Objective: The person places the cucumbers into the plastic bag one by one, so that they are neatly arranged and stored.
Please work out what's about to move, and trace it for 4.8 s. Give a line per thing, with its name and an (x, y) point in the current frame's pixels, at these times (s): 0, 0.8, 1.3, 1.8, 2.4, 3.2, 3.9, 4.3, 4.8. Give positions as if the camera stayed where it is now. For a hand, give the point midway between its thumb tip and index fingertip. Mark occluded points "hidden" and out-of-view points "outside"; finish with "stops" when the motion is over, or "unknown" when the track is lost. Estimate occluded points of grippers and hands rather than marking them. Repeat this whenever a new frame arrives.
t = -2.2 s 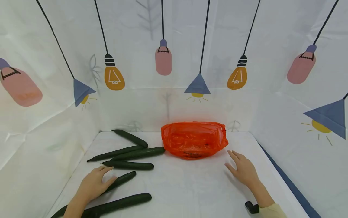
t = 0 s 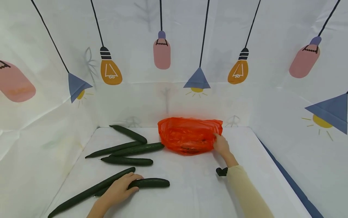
dark green cucumber: (132, 184) (136, 181) (142, 176) (157, 166) (174, 150) (197, 130) (193, 129) (189, 128) (189, 130)
left hand: (139, 187) (147, 183) (152, 178) (166, 169) (183, 153) (206, 133) (200, 131) (196, 130) (197, 131)
right hand: (216, 138) (210, 141) (210, 141) (210, 141) (208, 141) (208, 143) stops

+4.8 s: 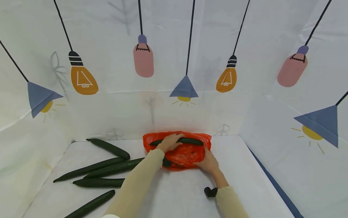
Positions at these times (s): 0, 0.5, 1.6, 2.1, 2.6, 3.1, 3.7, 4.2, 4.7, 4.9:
long dark green cucumber: (82, 211) (82, 211) (82, 211) (82, 211) (82, 211) (82, 211) (82, 211) (82, 211) (82, 211) outside
left hand: (185, 142) (184, 144) (175, 151) (171, 156) (167, 160) (148, 170) (127, 187) (105, 199) (87, 205) (82, 213)

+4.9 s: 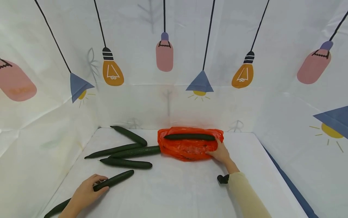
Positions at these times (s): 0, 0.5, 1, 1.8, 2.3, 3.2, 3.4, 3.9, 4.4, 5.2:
long dark green cucumber: (90, 190) (89, 192) (98, 184) (126, 162) (146, 152) (182, 138) (191, 135) (198, 137) (196, 137) (193, 142)
left hand: (107, 186) (103, 189) (111, 182) (135, 166) (157, 155) (192, 142) (200, 140) (208, 140) (204, 141) (199, 144)

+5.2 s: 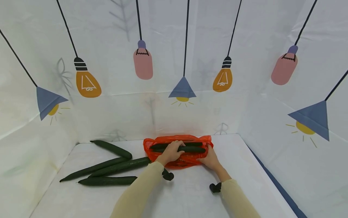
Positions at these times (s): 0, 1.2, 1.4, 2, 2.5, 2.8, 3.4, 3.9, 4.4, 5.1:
left hand: (186, 151) (184, 151) (184, 151) (177, 154) (160, 155) (162, 156) (157, 157) (140, 166) (129, 174) (121, 182)

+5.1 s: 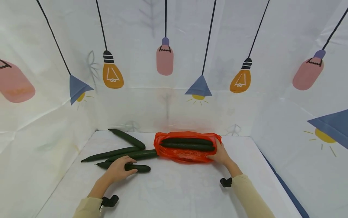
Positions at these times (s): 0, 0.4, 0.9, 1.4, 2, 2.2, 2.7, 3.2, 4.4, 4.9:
shorter dark green cucumber: (123, 167) (123, 169) (120, 173) (124, 169) (139, 162) (144, 159) (156, 154) (171, 149) (191, 146) (190, 147)
left hand: (136, 169) (133, 173) (128, 174) (133, 172) (147, 165) (152, 162) (164, 158) (179, 153) (198, 150) (198, 151)

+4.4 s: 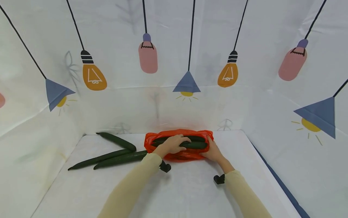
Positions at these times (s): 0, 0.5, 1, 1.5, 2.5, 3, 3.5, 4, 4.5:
left hand: (189, 147) (189, 149) (188, 150) (188, 150) (187, 152) (187, 153) (187, 152) (183, 151) (165, 151)

